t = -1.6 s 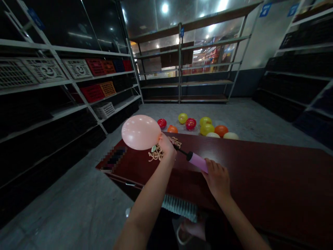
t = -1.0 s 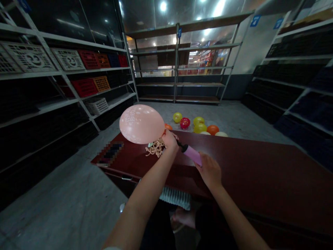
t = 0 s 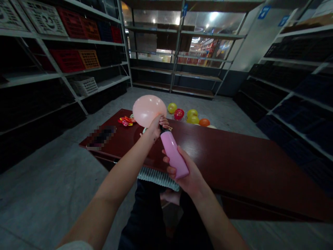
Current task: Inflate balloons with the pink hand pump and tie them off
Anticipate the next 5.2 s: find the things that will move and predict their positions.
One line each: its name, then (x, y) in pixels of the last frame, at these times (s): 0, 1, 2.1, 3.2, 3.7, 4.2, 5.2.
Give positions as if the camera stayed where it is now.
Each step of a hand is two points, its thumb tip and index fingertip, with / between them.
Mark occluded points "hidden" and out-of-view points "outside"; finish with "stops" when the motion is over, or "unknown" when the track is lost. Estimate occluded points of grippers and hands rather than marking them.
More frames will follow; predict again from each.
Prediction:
pale pink balloon: (149, 110) (154, 108) hidden (151, 60) (139, 62) (125, 64) (128, 62)
pink hand pump: (173, 153) (173, 155) (181, 134) (185, 134) (188, 134) (183, 135) (182, 135)
right hand: (176, 146)/(164, 151) (176, 147)/(164, 149) (184, 141)/(187, 133) (186, 140)/(185, 133) (189, 139)/(191, 133) (186, 141)/(185, 134) (182, 140)/(186, 134)

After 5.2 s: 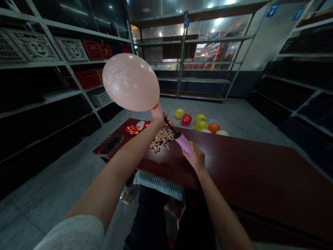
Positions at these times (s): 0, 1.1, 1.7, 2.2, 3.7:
pale pink balloon: (131, 82) (135, 94) (141, 76) (146, 96) (136, 93)
left hand: (158, 102)/(160, 109) (163, 112)/(162, 117) (164, 103)/(165, 110) (168, 115)/(168, 121) (157, 111)/(157, 117)

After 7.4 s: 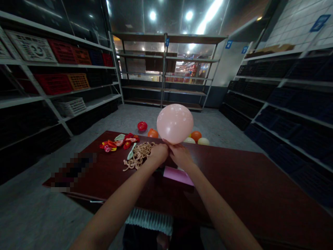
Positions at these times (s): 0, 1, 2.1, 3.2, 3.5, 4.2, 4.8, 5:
pale pink balloon: (175, 124) (173, 125) (188, 124) (185, 124) (183, 121) (174, 108) stops
beige balloon clip: hidden hidden (160, 145) (186, 143) (185, 139) (178, 130) (181, 129) (180, 128)
left hand: (165, 151)/(167, 153) (156, 143)/(158, 143) (163, 144)/(161, 144) (185, 140)/(188, 138) (180, 134)/(182, 135) (175, 128)/(177, 125) (178, 134)/(180, 126) (177, 132)/(180, 126)
right hand: (171, 152)/(164, 140) (174, 144)/(172, 146) (182, 141)/(181, 142) (181, 141)/(180, 140) (181, 137)/(179, 138) (174, 129)/(173, 131) stops

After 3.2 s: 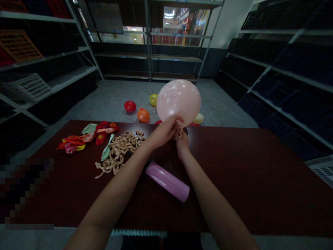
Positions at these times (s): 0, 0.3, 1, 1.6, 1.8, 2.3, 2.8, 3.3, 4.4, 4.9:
pale pink balloon: (178, 102) (176, 98) (158, 75) (156, 82) (157, 79) (160, 71) (158, 102) (149, 106) (171, 89) (151, 91)
beige balloon clip: (180, 131) (179, 125) (167, 114) (172, 112) (171, 111) hidden hidden hidden hidden (174, 113)
left hand: (179, 126)/(183, 122) (172, 119)/(175, 119) (162, 111)/(165, 107) (168, 120)/(170, 108) (166, 118)/(170, 107) (164, 109)/(166, 107) (161, 109)/(160, 112) (164, 113)/(161, 115) (160, 101)/(163, 103) (166, 115)/(168, 114)
right hand: (174, 127)/(172, 124) (173, 123)/(171, 122) (161, 113)/(161, 115) (163, 114)/(161, 113) (161, 116)/(162, 112) (161, 108)/(160, 108) (165, 99)/(155, 109) (167, 106)/(165, 109) (153, 118)/(156, 120) (175, 105)/(181, 113)

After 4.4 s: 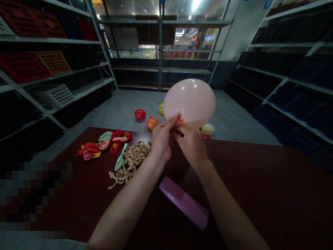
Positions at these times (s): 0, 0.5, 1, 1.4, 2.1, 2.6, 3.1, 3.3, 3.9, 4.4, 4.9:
pale pink balloon: (189, 103) (170, 105) (167, 109) (189, 105) (187, 109) (190, 114) (189, 117) (188, 117) (188, 110) stops
beige balloon clip: hidden (192, 127) (194, 129) (192, 130) (189, 134) (193, 134) (181, 122) (179, 122) (186, 120) (186, 123) (184, 124)
left hand: (177, 115)/(180, 116) (183, 128)/(185, 127) (193, 133)/(195, 135) (187, 128)/(187, 125) (192, 134)/(187, 134) (194, 131)/(189, 131) (182, 115)/(176, 118) (180, 116)/(171, 116) (187, 123)/(186, 117) (184, 121)/(184, 121) (185, 124)/(181, 126)
right hand: (170, 131)/(173, 134) (193, 120)/(199, 127) (191, 122)/(196, 130) (189, 124)/(195, 133) (183, 132)/(182, 130) (184, 130)/(183, 131) (178, 128)/(180, 132) (180, 125)/(179, 127) (186, 117)/(185, 122) (188, 120)/(185, 123) (185, 123)/(181, 126)

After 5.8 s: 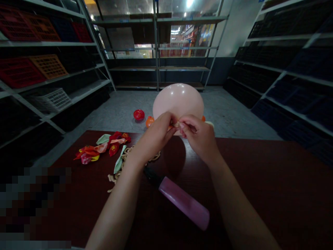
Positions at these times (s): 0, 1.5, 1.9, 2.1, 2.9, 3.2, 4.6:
pale pink balloon: (178, 104) (182, 108) (187, 114) (188, 114) (192, 103) (189, 103) (194, 89)
beige balloon clip: (177, 125) (173, 124) (172, 124) (172, 125) (174, 118) (179, 119) (167, 117)
left hand: (179, 129)/(176, 127) (171, 116)/(166, 116) (170, 114)/(166, 116) (170, 115)/(166, 116) (172, 115)/(168, 109) (182, 118)/(179, 118) (162, 104)/(161, 112)
right hand: (180, 123)/(177, 126) (173, 125)/(172, 130) (173, 127)/(172, 132) (173, 128)/(171, 133) (174, 123)/(173, 126) (178, 121)/(176, 123) unknown

